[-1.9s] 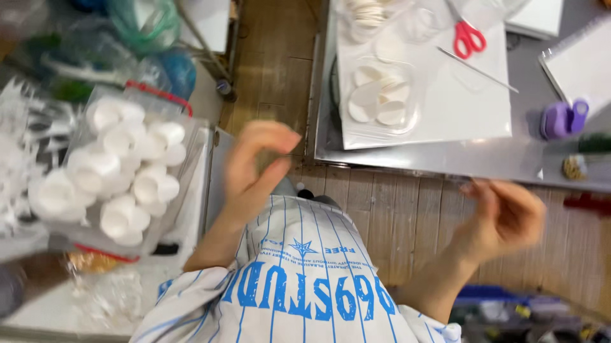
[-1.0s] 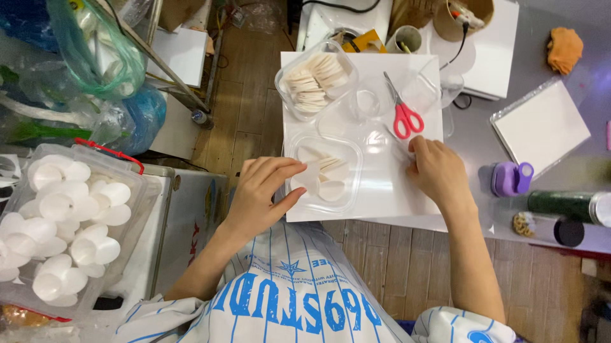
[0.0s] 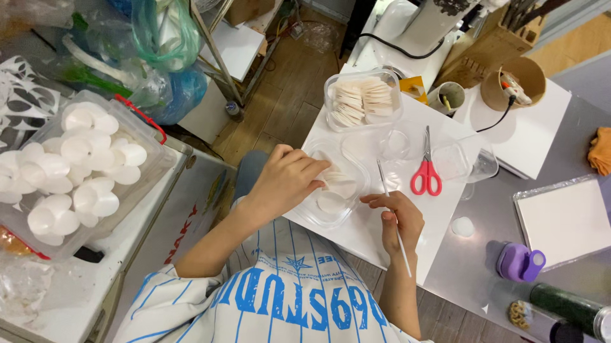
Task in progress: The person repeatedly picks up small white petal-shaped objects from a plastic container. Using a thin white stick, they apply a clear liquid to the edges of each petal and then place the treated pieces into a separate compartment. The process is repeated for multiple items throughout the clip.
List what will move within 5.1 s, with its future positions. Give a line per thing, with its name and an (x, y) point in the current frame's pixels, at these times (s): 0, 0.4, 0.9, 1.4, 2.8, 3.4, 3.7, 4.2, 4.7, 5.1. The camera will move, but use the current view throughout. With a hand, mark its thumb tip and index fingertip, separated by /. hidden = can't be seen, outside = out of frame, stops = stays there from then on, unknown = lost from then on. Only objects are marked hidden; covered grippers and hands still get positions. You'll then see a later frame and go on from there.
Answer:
thin white brush stick: (394, 219) (416, 214) (431, 195) (419, 187) (449, 203) (432, 199) stops
clear plastic tub with a few petals: (331, 189) (353, 175) (364, 164) (358, 166) (383, 167) stops
clear plastic tub full of stacked petals: (363, 100) (363, 100) (363, 100) (363, 100) (363, 100) (375, 96) (381, 95) (393, 84) stops
white petal piece: hidden hidden hidden hidden (404, 173) (389, 172) (390, 174) (389, 170) stops
left hand: (323, 187)/(326, 166) (341, 170)/(348, 160) (340, 178)/(356, 151) (351, 170)/(357, 146) (356, 168)/(358, 144) (337, 105)/(340, 93) (341, 113)/(345, 107) (382, 108)/(385, 97) (381, 91)/(378, 88) (390, 115)/(389, 104)
right hand: (386, 209)/(374, 204) (409, 208)/(392, 199) (398, 179)/(401, 176) (378, 181)/(390, 169) (420, 178)/(427, 180) (402, 179)/(409, 179) (405, 180)/(411, 180) (402, 176)/(410, 176) stops

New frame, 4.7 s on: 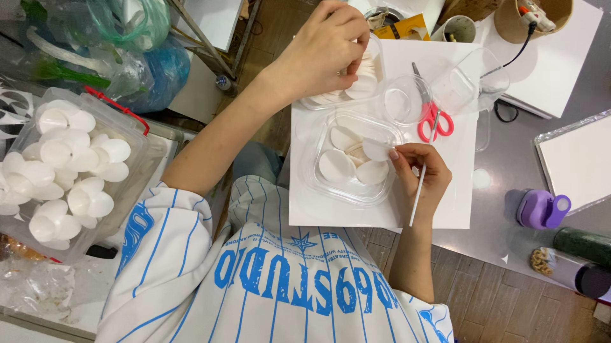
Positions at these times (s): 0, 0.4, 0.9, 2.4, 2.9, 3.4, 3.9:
thin white brush stick: (424, 170) (424, 171) (427, 179) (366, 162) (384, 168) (407, 177) (421, 180)
white petal piece: (377, 149) (377, 149) (382, 148) (326, 133) (325, 135) (365, 153) (364, 172)
left hand: (346, 71)/(341, 69) (363, 93)/(358, 82) (372, 80)/(361, 68) (322, 131)/(307, 116) (324, 135)/(312, 120) (356, 147)/(352, 133) (356, 166)/(370, 147)
right hand: (392, 152)/(400, 149) (392, 152)/(400, 149) (400, 152)/(407, 152) (341, 161)/(343, 146) (349, 166)/(360, 165) (373, 168)/(378, 151) (384, 176)/(387, 166)

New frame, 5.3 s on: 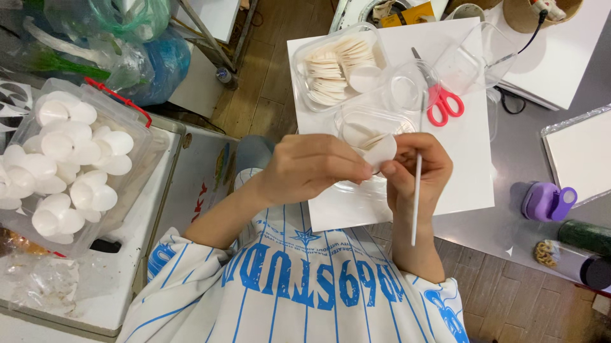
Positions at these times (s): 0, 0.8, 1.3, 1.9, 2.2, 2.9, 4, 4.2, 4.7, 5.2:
thin white brush stick: (418, 171) (445, 194) (438, 190) (422, 175) (429, 172) (437, 165) (410, 161) (415, 161) (408, 172) (423, 182)
white petal piece: (380, 152) (373, 161) (375, 172) (361, 160) (359, 156) (373, 168) (357, 143) (364, 148) (374, 186) (371, 172)
left hand: (354, 178)/(360, 172) (359, 188)/(357, 149) (356, 201)/(362, 164) (342, 173)/(357, 147) (335, 152)/(360, 141) (345, 156)/(372, 151) (360, 143)/(359, 118) (355, 137)/(365, 121) (352, 166)/(369, 155) (352, 203)/(367, 163)
right hand: (389, 165)/(395, 146) (355, 190)/(380, 185) (352, 202)/(371, 189) (349, 183)/(363, 167) (356, 184)/(376, 158) (389, 159)/(404, 154) (371, 158)/(383, 146) (381, 151)/(389, 147) (418, 176)/(396, 176) (377, 178)/(391, 158)

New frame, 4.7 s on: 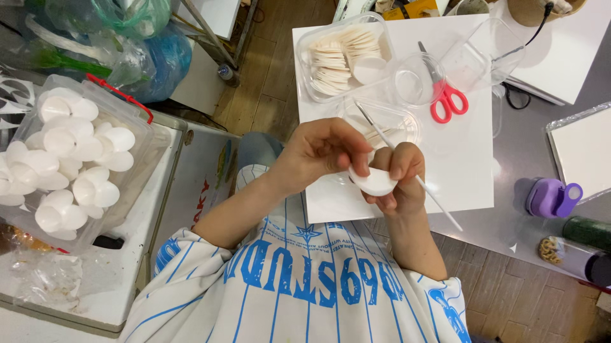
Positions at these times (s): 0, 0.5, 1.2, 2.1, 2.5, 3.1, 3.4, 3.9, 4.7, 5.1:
thin white brush stick: (409, 167) (423, 177) (425, 199) (536, 45) (502, 210) (493, 214) (502, 207) (515, 41) (497, 218) (480, 233)
white petal piece: (373, 181) (370, 167) (368, 178) (318, 155) (350, 161) (356, 169) (354, 157) (344, 157) (360, 162) (361, 161)
left hand: (350, 161)/(368, 150) (351, 198)/(366, 158) (345, 205)/(358, 166) (292, 162)/(317, 141) (318, 160)/(352, 147) (328, 164)/(360, 156) (328, 153)/(355, 140) (318, 160)/(347, 138) (338, 167)/(351, 147) (343, 168)/(351, 148)
right hand: (418, 170)/(396, 171) (377, 174)/(391, 153) (344, 203)/(365, 194) (505, 42)/(519, 51) (504, 224)/(512, 183) (441, 210)/(450, 189) (465, 199)/(476, 175) (508, 31)/(510, 44) (453, 212)/(459, 183) (425, 219)/(436, 190)

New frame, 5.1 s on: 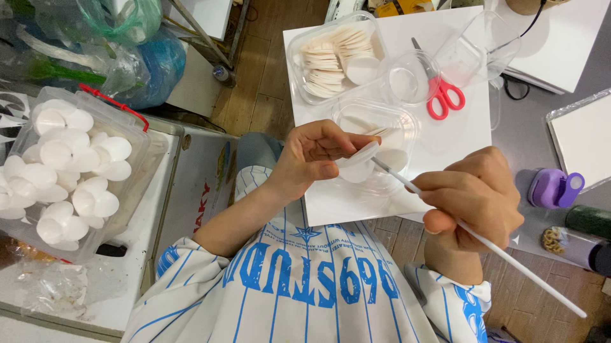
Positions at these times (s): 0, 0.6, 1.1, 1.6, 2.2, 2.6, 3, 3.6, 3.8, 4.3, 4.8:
thin white brush stick: (477, 236) (499, 187) (556, 50) (535, 144) (452, 193) (452, 194) (433, 161) (476, 158) (475, 161) (457, 159) (450, 166)
white petal piece: (357, 163) (351, 160) (360, 151) (356, 152) (366, 161) (374, 168) (382, 175) (445, 153) (445, 153) (425, 152) (415, 155)
white petal piece: (362, 70) (362, 70) (362, 70) (362, 70) (362, 70) (362, 70) (362, 70) (362, 70) (362, 70) (366, 57) (363, 38)
left hand: (338, 171)/(347, 149) (326, 162)/(346, 149) (348, 170)/(355, 118) (342, 158)/(383, 113) (348, 155)/(390, 122) (349, 158)/(389, 125) (363, 176)/(398, 148) (350, 164)/(359, 146) (350, 163)/(359, 147) (352, 63)/(368, 53) (350, 60)/(351, 66)
right hand: (420, 224)/(432, 193) (456, 240)/(448, 182) (552, 47)/(538, 49) (510, 125)/(497, 122) (410, 176)/(406, 167) (411, 179)/(407, 168) (426, 175)/(416, 154) (453, 157)/(455, 162) (452, 159)/(456, 161) (433, 156)/(438, 157) (423, 158)/(430, 158)

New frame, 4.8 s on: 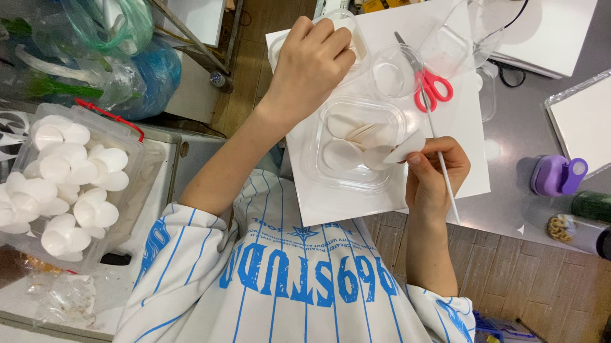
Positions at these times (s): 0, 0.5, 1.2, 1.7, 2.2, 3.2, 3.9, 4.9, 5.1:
thin white brush stick: (440, 157) (437, 150) (425, 141) (423, 142) (423, 144) (413, 144) (409, 163) (475, 159) (425, 167)
white petal piece: (405, 148) (388, 147) (373, 127) (372, 125) (372, 127) (357, 143) (365, 173) (409, 148) hidden
white petal piece: (344, 33) (330, 62) (325, 65) (325, 65) (325, 65) (325, 65) (325, 65) (338, 95) (359, 153)
left hand: (334, 56)/(335, 62) (347, 87)/(338, 85) (351, 138)/(347, 136) (355, 141)/(348, 139) (359, 145)/(350, 143) (348, 144)/(332, 120) (350, 176)/(351, 163) (327, 90)/(330, 92) (350, 152)/(345, 152)
right hand: (412, 151)/(419, 151) (397, 148)/(418, 142) (380, 130)/(398, 126) (376, 130)/(396, 128) (376, 132)/(396, 131) (359, 154)/(377, 137) (380, 162)/(384, 161) (435, 141)/(447, 136) (387, 154)/(400, 127)

